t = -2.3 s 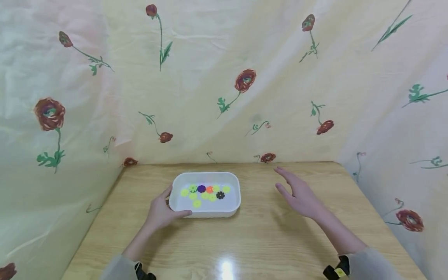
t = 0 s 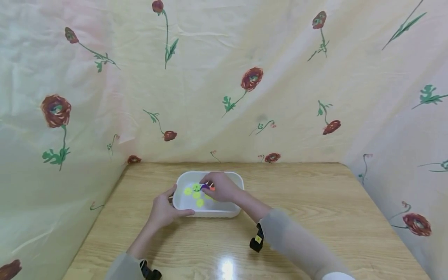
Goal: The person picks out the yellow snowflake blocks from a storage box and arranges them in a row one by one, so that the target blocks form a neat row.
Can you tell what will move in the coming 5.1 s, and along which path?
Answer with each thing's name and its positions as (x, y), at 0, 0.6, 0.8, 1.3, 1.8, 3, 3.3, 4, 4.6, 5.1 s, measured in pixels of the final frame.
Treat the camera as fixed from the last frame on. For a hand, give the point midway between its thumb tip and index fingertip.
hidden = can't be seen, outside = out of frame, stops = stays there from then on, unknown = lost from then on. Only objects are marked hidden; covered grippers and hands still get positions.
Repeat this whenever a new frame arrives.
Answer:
yellow snowflake block: (200, 203) (200, 203) (200, 203) (200, 203) (199, 203) (204, 188) (211, 184) (223, 179) (231, 178) (241, 177)
right hand: (208, 187) (205, 194) (205, 198) (204, 203) (205, 206) (209, 190) (214, 187) (227, 181) (235, 181) (246, 179)

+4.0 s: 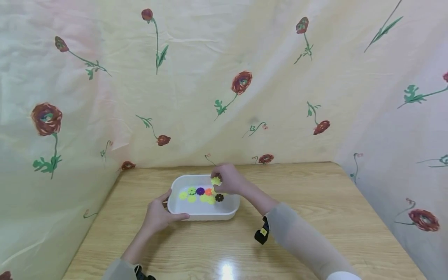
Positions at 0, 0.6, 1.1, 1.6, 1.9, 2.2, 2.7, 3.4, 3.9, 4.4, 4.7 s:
yellow snowflake block: (216, 181) (224, 180) (234, 178) (242, 178) (246, 181) (248, 183) (250, 187) (251, 193) stops
right hand: (220, 184) (229, 183) (239, 180) (248, 180) (252, 182) (254, 185) (256, 188) (257, 195) (256, 193) (242, 181) (230, 183)

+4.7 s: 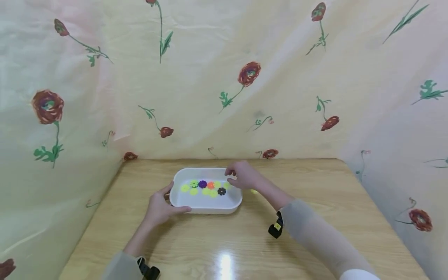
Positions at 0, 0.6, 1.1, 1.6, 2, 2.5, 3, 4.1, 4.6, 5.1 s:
right hand: (234, 178) (226, 182) (228, 185) (228, 186) (229, 187) (232, 187) (234, 186) (236, 189) (235, 191) (232, 186)

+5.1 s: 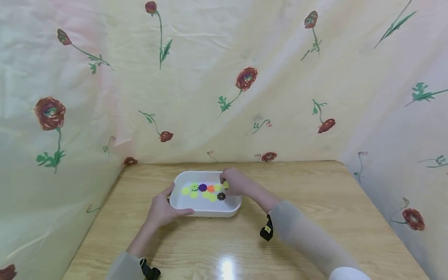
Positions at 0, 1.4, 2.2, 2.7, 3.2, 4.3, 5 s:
yellow snowflake block: (225, 185) (263, 181) (268, 186) (267, 188) (266, 190) stops
right hand: (231, 188) (268, 183) (272, 188) (272, 190) (270, 191) (270, 194) (258, 176)

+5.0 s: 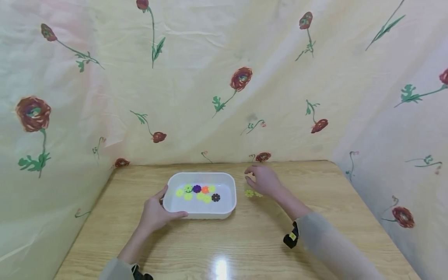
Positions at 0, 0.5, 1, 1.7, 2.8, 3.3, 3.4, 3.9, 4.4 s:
yellow snowflake block: (212, 189) (212, 189) (212, 189) (211, 189) (211, 189) (219, 181) (222, 178) (235, 171) (250, 174)
right hand: (253, 176) (232, 175) (219, 181) (216, 191) (216, 193) (223, 182) (225, 180) (239, 173) (255, 175)

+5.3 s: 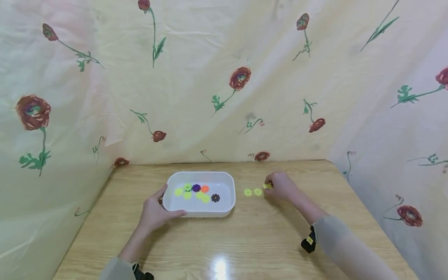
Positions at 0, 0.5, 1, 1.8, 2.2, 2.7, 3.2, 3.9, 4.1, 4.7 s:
right hand: (272, 188) (273, 192) (273, 193) (272, 184) (262, 175) (247, 172) (234, 175) (217, 182) (215, 187) (207, 197)

